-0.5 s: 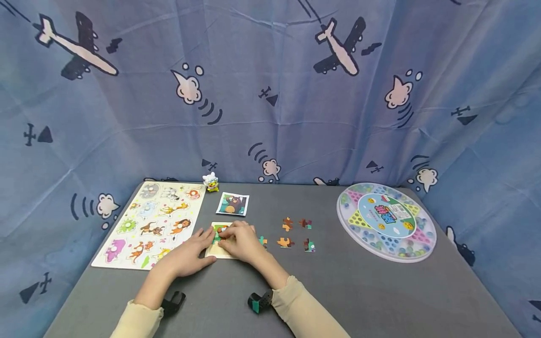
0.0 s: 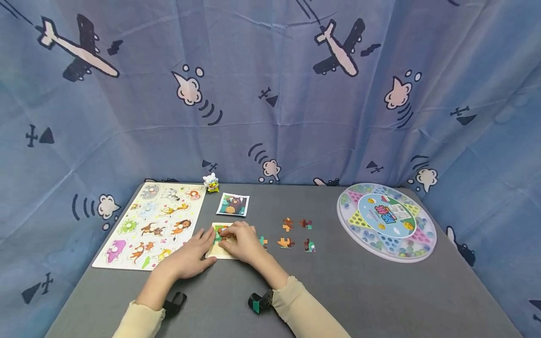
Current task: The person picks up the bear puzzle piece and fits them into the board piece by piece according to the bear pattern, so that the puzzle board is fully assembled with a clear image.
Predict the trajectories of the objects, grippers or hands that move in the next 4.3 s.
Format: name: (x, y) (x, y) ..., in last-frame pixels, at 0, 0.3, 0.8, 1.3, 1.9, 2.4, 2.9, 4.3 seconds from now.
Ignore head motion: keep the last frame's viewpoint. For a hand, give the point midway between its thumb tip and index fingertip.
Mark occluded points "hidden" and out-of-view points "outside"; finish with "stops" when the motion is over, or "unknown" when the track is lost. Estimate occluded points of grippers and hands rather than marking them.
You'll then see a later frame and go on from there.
right hand: (228, 239) (229, 239) (231, 237) (259, 214) (298, 218) (299, 223) (299, 224) (299, 214)

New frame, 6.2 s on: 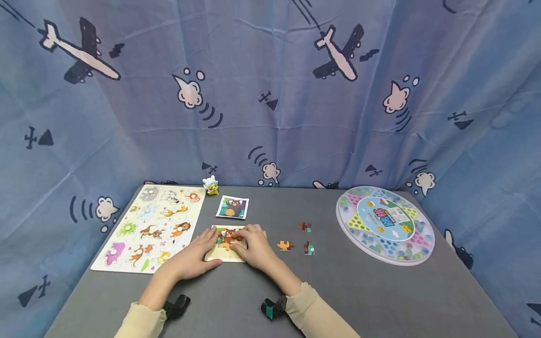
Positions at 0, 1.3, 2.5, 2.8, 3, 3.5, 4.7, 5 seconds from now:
right hand: (240, 240) (239, 241) (239, 240) (242, 235) (251, 225) (296, 210) (319, 225) (319, 226)

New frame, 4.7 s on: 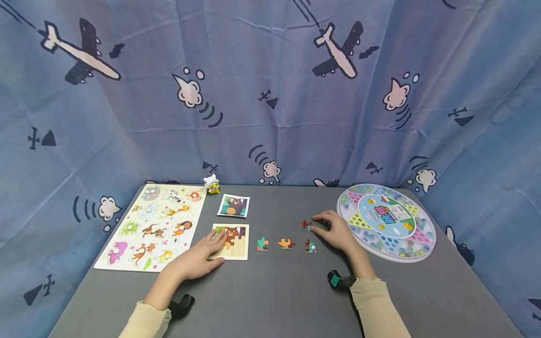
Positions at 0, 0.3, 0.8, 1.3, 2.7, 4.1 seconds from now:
dark brown and teal puzzle piece: (306, 224) (306, 224) (305, 225) (305, 225) (279, 220) (242, 238)
right hand: (320, 223) (319, 224) (319, 224) (318, 225) (292, 220) (252, 241)

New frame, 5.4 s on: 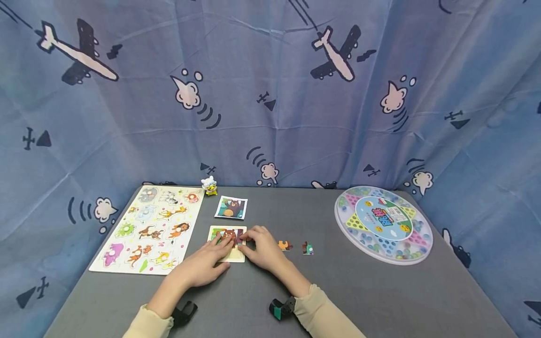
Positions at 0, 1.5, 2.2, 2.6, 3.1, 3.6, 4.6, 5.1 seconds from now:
right hand: (248, 243) (247, 242) (247, 243) (258, 228) (274, 232) (272, 248) stops

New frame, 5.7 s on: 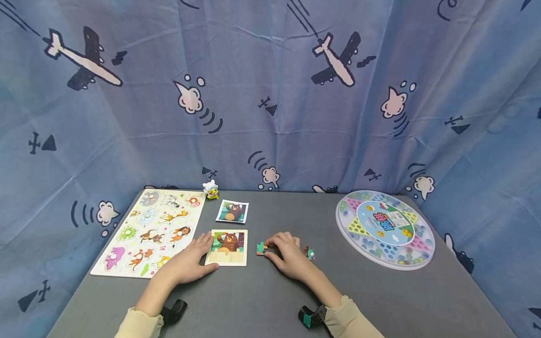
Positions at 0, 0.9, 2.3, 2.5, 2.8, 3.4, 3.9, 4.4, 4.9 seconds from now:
teal puzzle piece with orange corner: (262, 248) (249, 233) (214, 253) stops
right hand: (273, 250) (261, 235) (226, 255) (227, 255) (228, 255) (227, 255) (228, 255) (229, 254) (235, 244)

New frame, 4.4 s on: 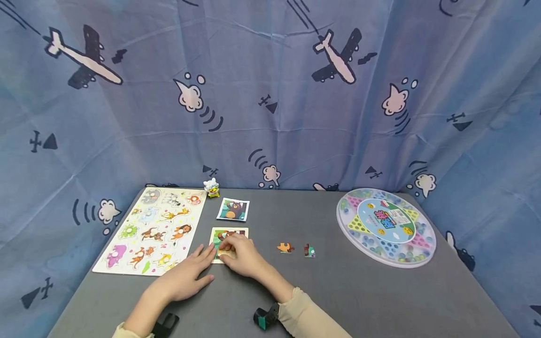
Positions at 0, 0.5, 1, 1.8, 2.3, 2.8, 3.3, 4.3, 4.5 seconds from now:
right hand: (230, 252) (236, 242) (278, 224) (308, 237) (298, 246) (296, 249) (295, 249) (298, 245) (300, 242)

